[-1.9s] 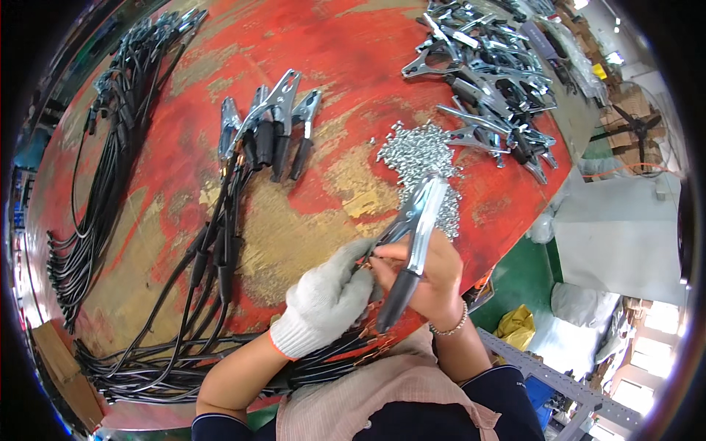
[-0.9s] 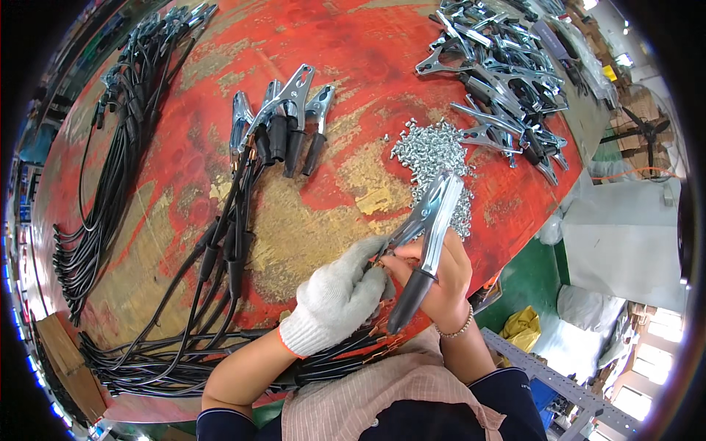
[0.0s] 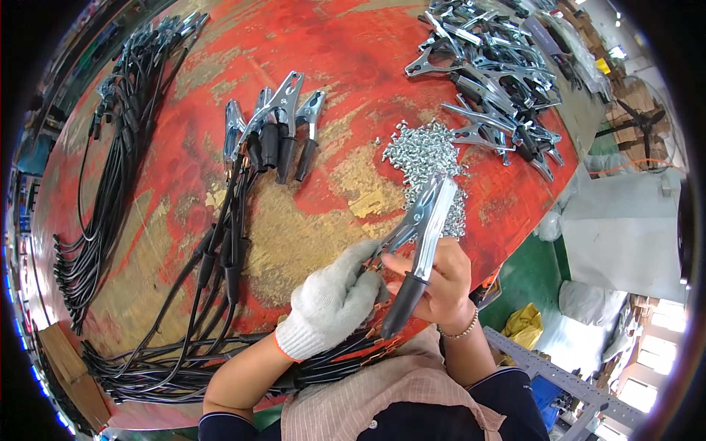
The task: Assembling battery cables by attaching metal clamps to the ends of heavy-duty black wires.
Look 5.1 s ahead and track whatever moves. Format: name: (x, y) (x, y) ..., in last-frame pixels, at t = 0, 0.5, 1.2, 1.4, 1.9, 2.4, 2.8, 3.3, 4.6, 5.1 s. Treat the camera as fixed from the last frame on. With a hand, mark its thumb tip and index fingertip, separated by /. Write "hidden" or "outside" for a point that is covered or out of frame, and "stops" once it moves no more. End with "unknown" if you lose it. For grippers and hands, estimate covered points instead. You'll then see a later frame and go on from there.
metal clamp with black cable attached: (430, 217) (341, 123) (322, 124) stops
metal clamp with black grip: hidden (496, 121) (512, 104) (499, 135) (458, 256) (458, 254) (448, 264) (447, 267) (443, 249) (448, 262)
black cable with copper lug: hidden hidden (297, 334) (285, 327) (246, 332) (241, 332) (245, 332) stops
left hand: (369, 277)/(372, 247) (307, 187)/(292, 154) (337, 329)/(325, 316) (318, 315)/(318, 307) (341, 310)/(332, 298) (358, 274)/(358, 277) (369, 284)/(360, 289) (368, 284)/(360, 289) (379, 276)/(383, 269) (378, 282)/(384, 274)
right hand: (394, 280)/(396, 262) (489, 142)/(495, 122) (541, 125)/(522, 105) (534, 176)/(507, 151) (493, 265)/(461, 240) (484, 255)/(464, 229) (471, 271)/(451, 238) (472, 279)/(447, 244) (402, 172)/(407, 168) (403, 268)/(395, 259)

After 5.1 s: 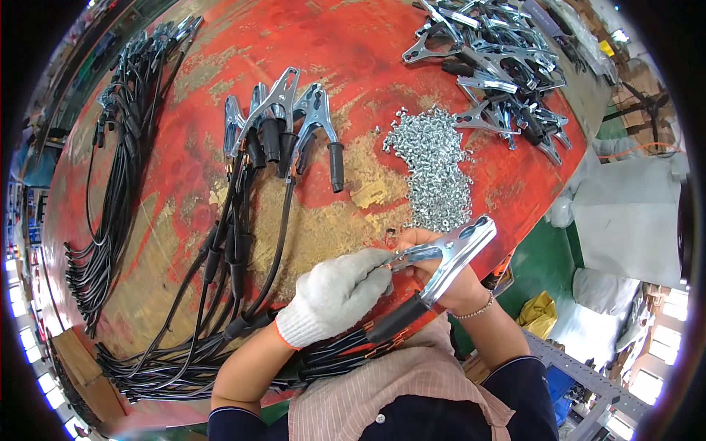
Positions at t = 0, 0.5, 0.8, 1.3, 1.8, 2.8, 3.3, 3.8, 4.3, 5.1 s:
metal clamp with black grip: (452, 251) (420, 210) (372, 185) (420, 211) (428, 209) (433, 213) (429, 209) (394, 204) (326, 144) (326, 144)
black cable with copper lug: (252, 322) (254, 322) (253, 321) (255, 321) (255, 321) (256, 320) (255, 321) (243, 329) (277, 277) (311, 239)
metal clamp with black grip: hidden hidden hidden hidden hidden hidden hidden (487, 112) (478, 107) (466, 242)
black cable with copper lug: hidden hidden hidden hidden hidden hidden hidden hidden (303, 301) (242, 325)
left hand: (381, 274)/(387, 265) (366, 256)/(367, 223) (359, 245)/(372, 228) (373, 266)/(382, 242) (376, 267)/(379, 239) (377, 269)/(379, 242) (375, 269)/(377, 241) (346, 260)/(357, 233) (273, 207)/(257, 189) (343, 268)/(341, 265)
right hand: (407, 259)/(398, 250) (441, 249)/(437, 242) (426, 257)/(430, 253) (413, 259)/(423, 248) (390, 254)/(394, 245) (392, 265)/(395, 251) (395, 271)/(391, 252) (421, 244)/(426, 233) (476, 119)/(476, 97) (489, 231)/(471, 206)

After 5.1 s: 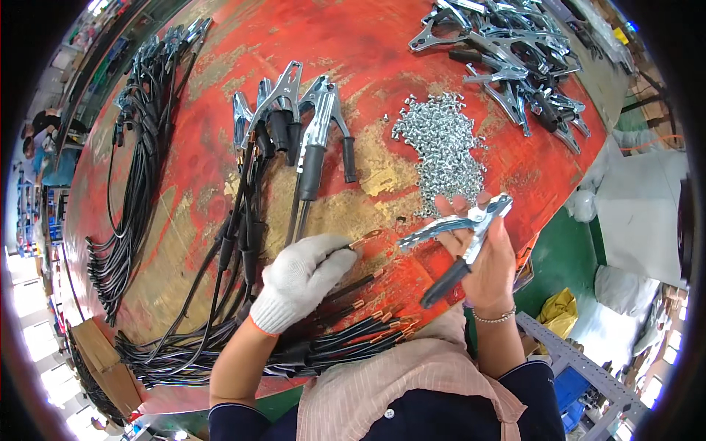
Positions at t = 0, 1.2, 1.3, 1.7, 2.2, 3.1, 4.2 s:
metal clamp with black grip: (472, 229) (449, 225) (425, 196) (319, 134) (398, 190) (459, 241) (399, 187)
black cable with copper lug: (248, 309) (267, 303) (265, 306) hidden hidden (265, 309) (267, 306)
left hand: (350, 256)/(350, 253) (389, 244)/(389, 236) (379, 225)/(381, 220) (306, 181)/(310, 172) (361, 234)/(374, 230) (388, 265)/(392, 263) (367, 233)/(377, 217)
right hand: (499, 219)/(481, 194) (483, 205)/(464, 182) (476, 162)/(472, 146) (408, 160)/(417, 160) (410, 191)/(406, 179) (416, 239)/(411, 234) (438, 248)/(441, 240)

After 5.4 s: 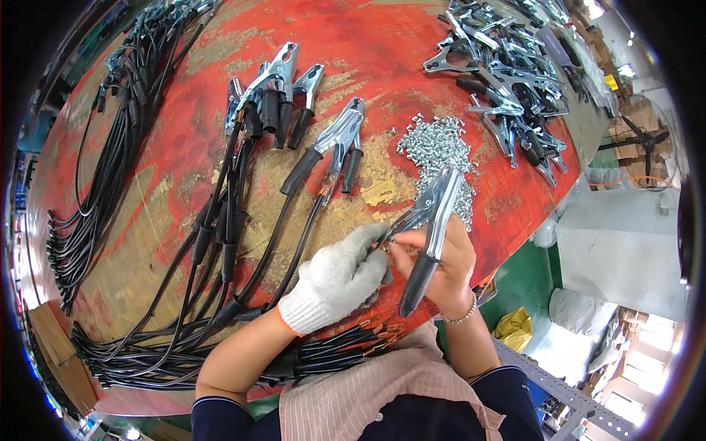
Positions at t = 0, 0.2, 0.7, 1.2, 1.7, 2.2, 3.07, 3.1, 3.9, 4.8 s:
metal clamp with black grip: (437, 207) (436, 207) (440, 211) (441, 211) (440, 209) (419, 220) (355, 136) stops
black cable with copper lug: (256, 313) (256, 312) (254, 313) (255, 313) (255, 312) (249, 319) (294, 256) stops
metal clamp with black grip: hidden hidden hidden hidden hidden hidden (509, 77) (512, 72) (459, 248) (460, 265)
black cable with copper lug: hidden hidden hidden hidden hidden hidden (355, 284) (349, 285) (252, 314) (257, 318)
left hand: (380, 258)/(382, 234) (380, 258)/(382, 234) (380, 260)/(381, 237) (380, 261)/(382, 237) (377, 261)/(379, 237) (360, 255)/(367, 230) (333, 278)/(333, 259) (340, 295)/(340, 278) (366, 249)/(359, 247) (376, 279)/(364, 280)
right hand: (394, 246)/(402, 237) (392, 246)/(402, 238) (389, 250)/(402, 240) (397, 261)/(403, 244) (398, 266)/(400, 246) (399, 256)/(408, 251) (508, 105)/(509, 95) (509, 100)/(509, 89) (490, 258)/(473, 225) (479, 279)/(464, 242)

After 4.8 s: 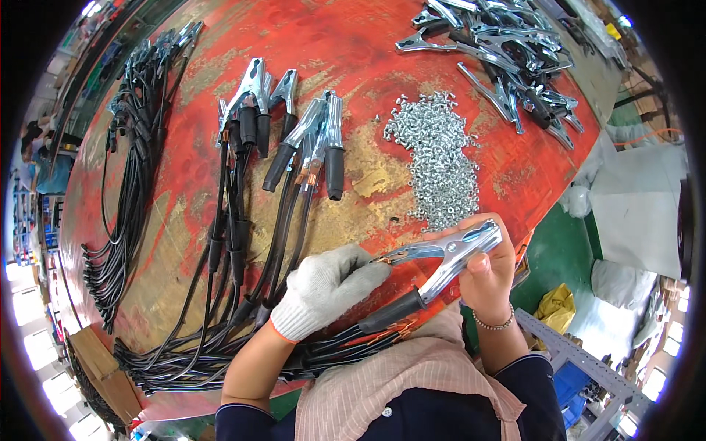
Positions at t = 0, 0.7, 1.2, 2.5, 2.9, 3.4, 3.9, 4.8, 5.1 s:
metal clamp with black grip: (455, 249) (448, 257) (403, 211) (464, 259) (369, 184) (431, 206) stops
black cable with copper lug: (263, 316) (265, 313) (264, 312) (261, 313) (262, 314) (279, 321) stops
left hand: (375, 271)/(367, 273) (377, 267)/(377, 261) (371, 245)/(377, 247) (375, 272)/(393, 242) (346, 238)/(360, 221) (371, 258)/(380, 232) stops
right hand: (475, 263)/(461, 223) (466, 267)/(455, 228) (478, 141)/(479, 134) (445, 243)/(429, 239) (438, 245)/(441, 239) (394, 249)/(396, 237) unknown

